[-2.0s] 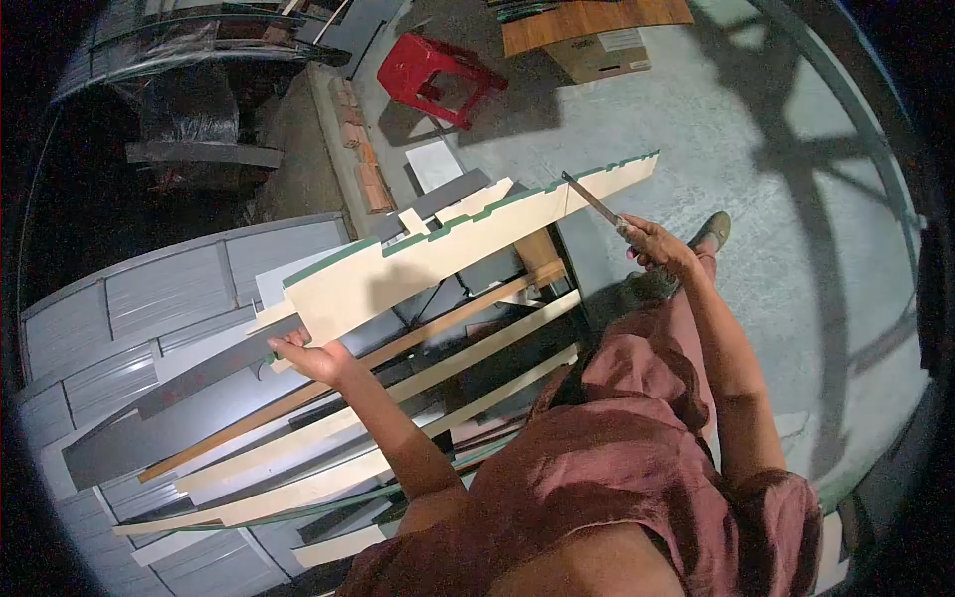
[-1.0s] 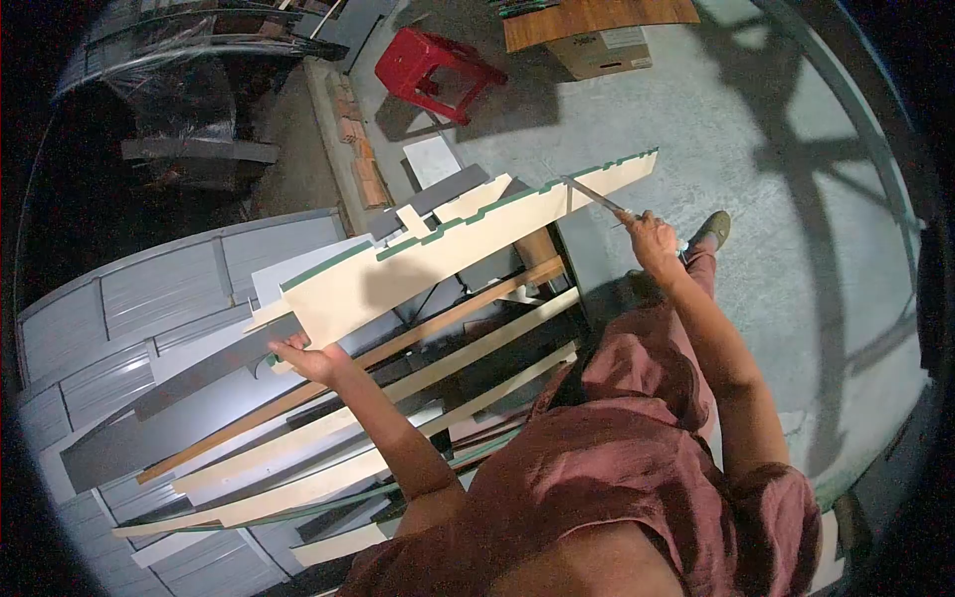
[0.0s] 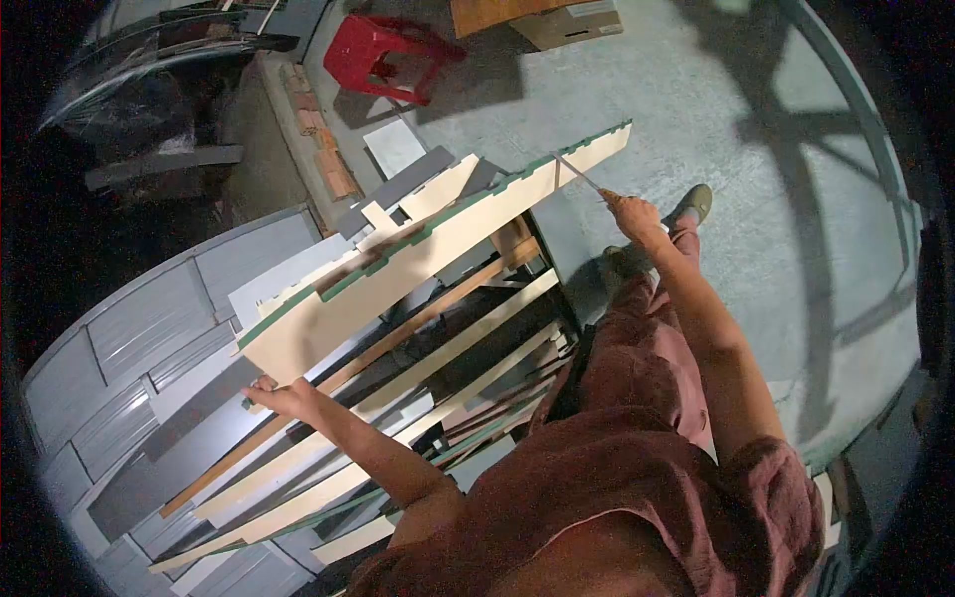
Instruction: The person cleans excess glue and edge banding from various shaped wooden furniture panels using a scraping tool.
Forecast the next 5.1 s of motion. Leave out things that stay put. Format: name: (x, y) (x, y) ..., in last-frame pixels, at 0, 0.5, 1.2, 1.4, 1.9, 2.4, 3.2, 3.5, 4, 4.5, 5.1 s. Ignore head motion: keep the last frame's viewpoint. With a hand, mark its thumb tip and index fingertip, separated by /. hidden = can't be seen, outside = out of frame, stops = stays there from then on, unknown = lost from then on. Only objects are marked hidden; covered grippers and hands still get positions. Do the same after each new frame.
notched cream panel with green edge: (421, 263) (436, 254) (436, 248) (438, 251) (436, 257) (440, 247) stops
long metal scraping blade: (597, 190) (608, 160) (611, 156) (613, 159) (615, 159) (611, 159) (619, 155) (618, 156) (625, 151) (621, 154) (617, 157)
left hand: (249, 385)/(269, 387) (237, 381)/(257, 378) (232, 377)/(255, 378) (235, 381)/(255, 382) (238, 386)/(257, 387) (230, 376)/(250, 375) (220, 368)/(243, 364) (218, 370)/(239, 366) (222, 366)/(243, 365) (215, 355)/(237, 355) (229, 357)/(249, 358)
right hand: (614, 208)/(606, 191) (621, 170)/(616, 166) (627, 155)/(618, 160) (629, 157)/(621, 161) (628, 156)/(621, 162) (626, 171)/(618, 158) (640, 172)/(631, 157) (634, 172)/(625, 158) (635, 165)/(631, 153) (634, 152)/(626, 157) (635, 171)/(626, 160)

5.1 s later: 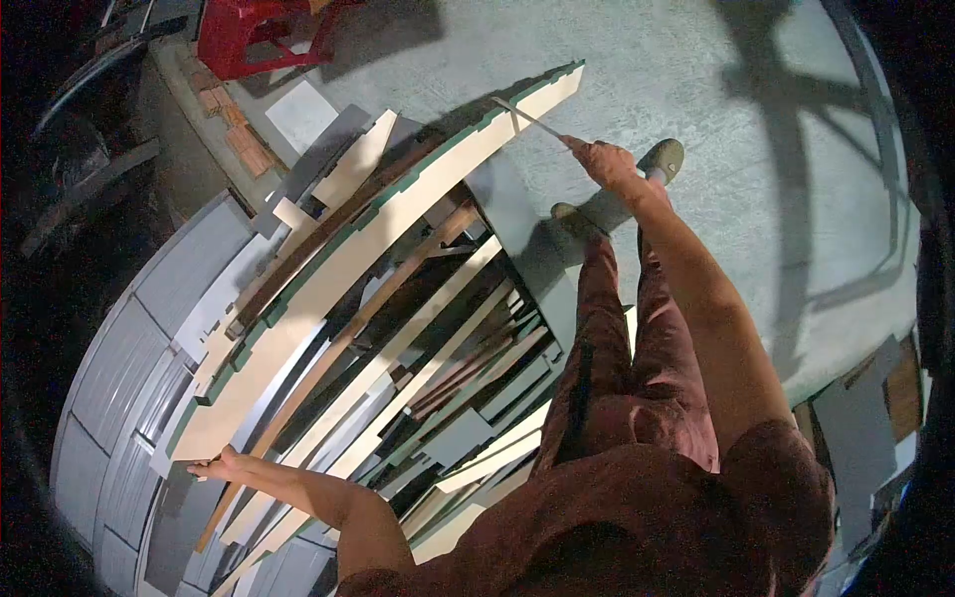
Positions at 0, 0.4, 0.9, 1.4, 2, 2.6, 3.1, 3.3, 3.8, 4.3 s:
notched cream panel with green edge: (346, 266) (349, 266) (354, 262) (360, 259) (371, 262) (381, 269) (383, 273) (382, 273) (339, 292) (283, 523)
long metal scraping blade: (555, 134) (565, 124) (576, 118) (584, 112) (602, 92) (586, 86) (597, 86) (610, 79) (649, 113) (546, 100)
left hand: (187, 468)/(201, 466) (190, 465)/(206, 464) (191, 465)/(205, 464) (196, 459)/(208, 457) (205, 465)/(212, 459) (209, 461)/(218, 460) (214, 466)/(218, 458) (211, 464)/(215, 455) (213, 444)/(217, 434) (224, 526)/(223, 510)
right hand: (581, 155)/(568, 137) (582, 144)/(573, 125) (595, 136)/(586, 120) (596, 124)/(592, 114) (618, 108)/(614, 97) (599, 94)/(596, 88) (615, 99)/(610, 92) (624, 92)/(620, 82) (659, 129)/(664, 125) (573, 149)/(561, 122)

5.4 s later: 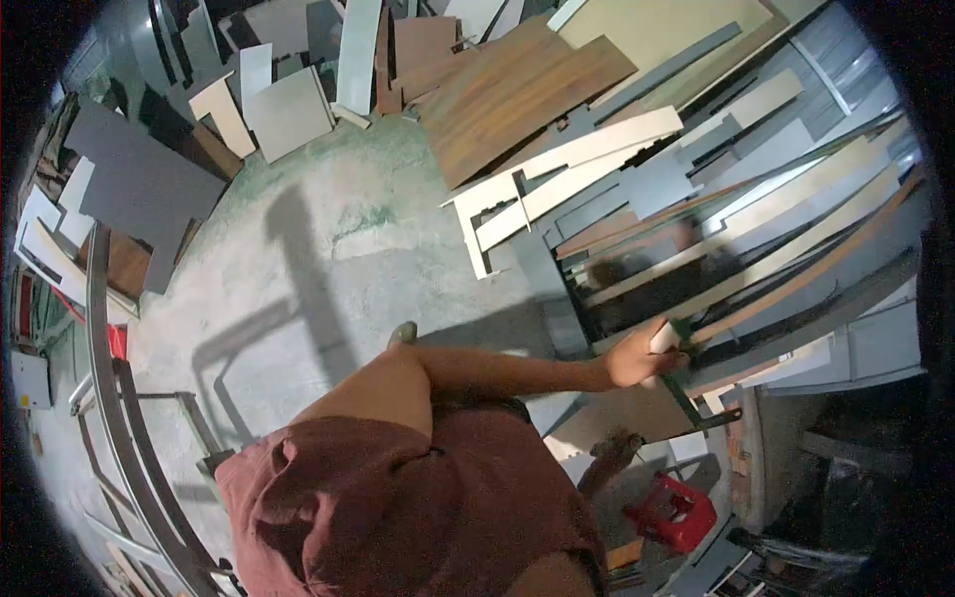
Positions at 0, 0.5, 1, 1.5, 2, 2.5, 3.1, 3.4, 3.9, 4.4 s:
notched cream panel with green edge: (627, 415) (606, 254) (532, 85) (495, 66) (527, 68) (586, 101) (597, 128) (603, 130) (593, 130) (593, 130)
long metal scraping blade: (671, 433) (677, 269) (652, 139) (694, 308) (685, 306) (707, 280) (674, 308) (664, 314) (609, 334) (622, 340)
left hand: (681, 359)/(679, 333) (595, 142)/(596, 122) (549, 7)/(544, 13) outside (572, 2)/(569, 14) (633, 58)/(624, 68) (656, 99)/(645, 101) (663, 105)/(651, 105) (658, 139)/(657, 133) (773, 185)/(772, 178)
right hand: (622, 440)/(629, 433) (605, 272)/(617, 273) (595, 140)/(596, 137) (673, 299)/(671, 301) (674, 293)/(669, 301) (689, 270)/(683, 277) (658, 291)/(650, 295) (649, 292)/(640, 298) (591, 316)/(584, 317) (613, 335)/(607, 332)

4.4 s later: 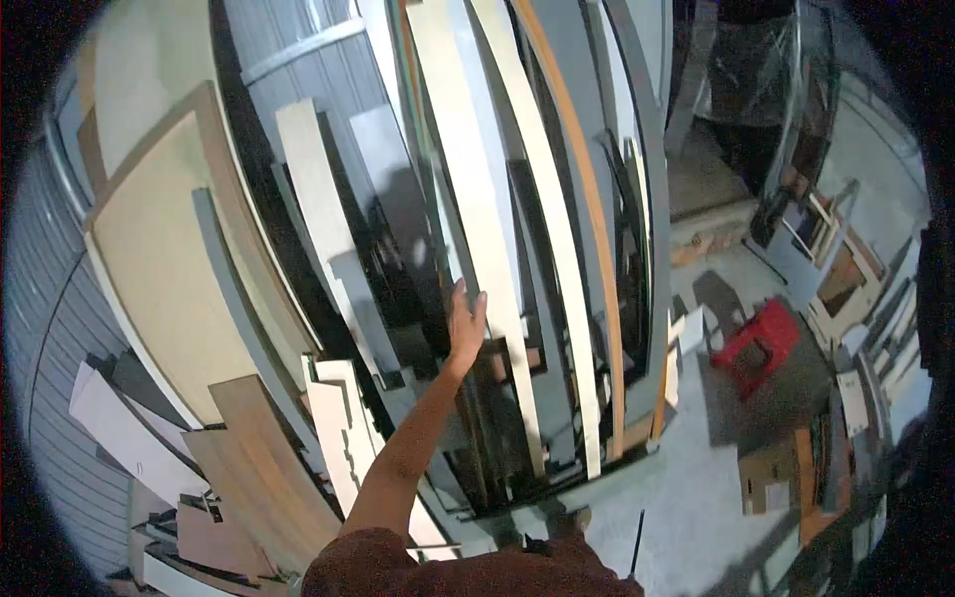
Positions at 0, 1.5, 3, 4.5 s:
long metal scraping blade: (637, 549) (680, 570) outside hidden
long narrow cream strip with green edge: (549, 201) (578, 277) hidden hidden
left hand: (481, 295)/(461, 279) (561, 227)/(555, 232) unknown
right hand: (632, 563)/(626, 565) (676, 595)/(666, 591) outside unknown

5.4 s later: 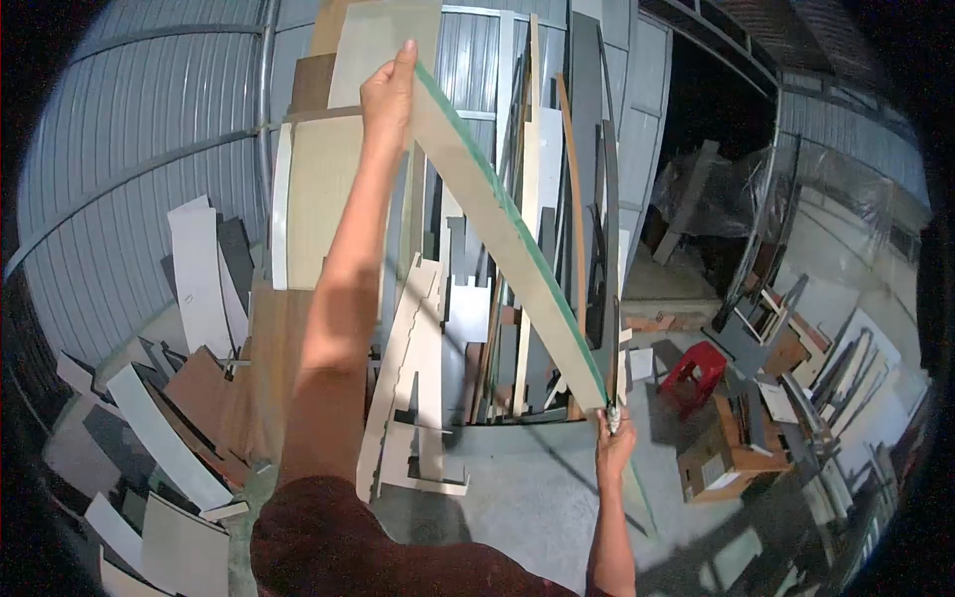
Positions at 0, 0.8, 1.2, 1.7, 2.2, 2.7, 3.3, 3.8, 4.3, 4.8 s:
long metal scraping blade: (615, 373) (416, 190) (518, 305) (592, 445) (584, 456) (469, 287) (425, 153) (480, 225) (596, 418) (638, 477)
long narrow cream strip with green edge: (515, 254) (492, 282) (513, 280) (534, 314) (516, 315) (501, 253) (506, 241) (530, 268) (546, 277) (577, 296)
left hand: (413, 46)/(428, 71) (392, 100)/(401, 115) (409, 99)/(418, 105) (420, 105)/(424, 113) (398, 117)/(399, 128) (428, 100)/(430, 111) (440, 90)/(443, 100) (444, 91)/(448, 98) (453, 87)/(453, 97) (482, 66)/(478, 80)
right hand: (602, 415)/(610, 410) (427, 258)/(437, 221) (507, 369)/(521, 342) (569, 476)/(586, 465) (558, 479)/(579, 471) (477, 354)/(485, 319) (462, 191)/(466, 172) (510, 253)/(513, 236) (610, 440)/(612, 431) (641, 491)/(643, 482)

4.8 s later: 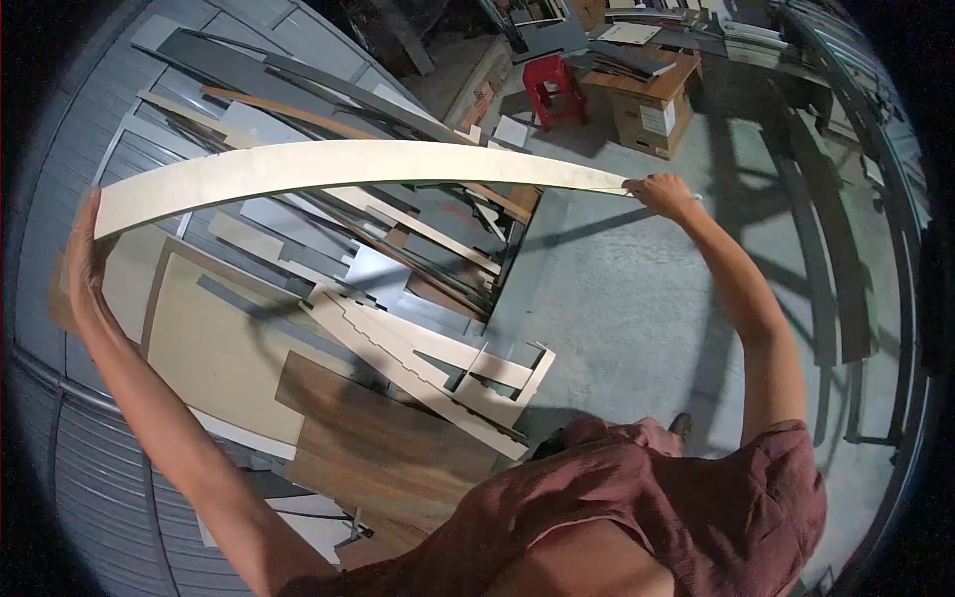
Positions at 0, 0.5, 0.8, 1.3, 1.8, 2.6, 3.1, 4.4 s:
long metal scraping blade: (619, 188) (635, 237) (680, 226) (501, 146) (574, 162) (652, 175) (524, 143) (709, 202)
long narrow cream strip with green edge: (373, 161) (479, 245) (481, 219) (437, 176) (456, 177) (477, 174) (472, 120) (527, 69)
left hand: (91, 188)/(110, 193) (336, 287)/(319, 274) (322, 247)/(319, 235) (291, 181)/(292, 168) (289, 176)/(294, 158) (302, 135)/(296, 135) (366, 84)/(340, 84) (495, 50)/(484, 57)
right hand: (637, 193)/(627, 186) (660, 247)/(652, 236) (693, 247)/(688, 236) (543, 170)/(530, 153) (600, 178)/(592, 167) (662, 189)/(663, 186) (566, 154)/(553, 146) (710, 205)/(712, 210)

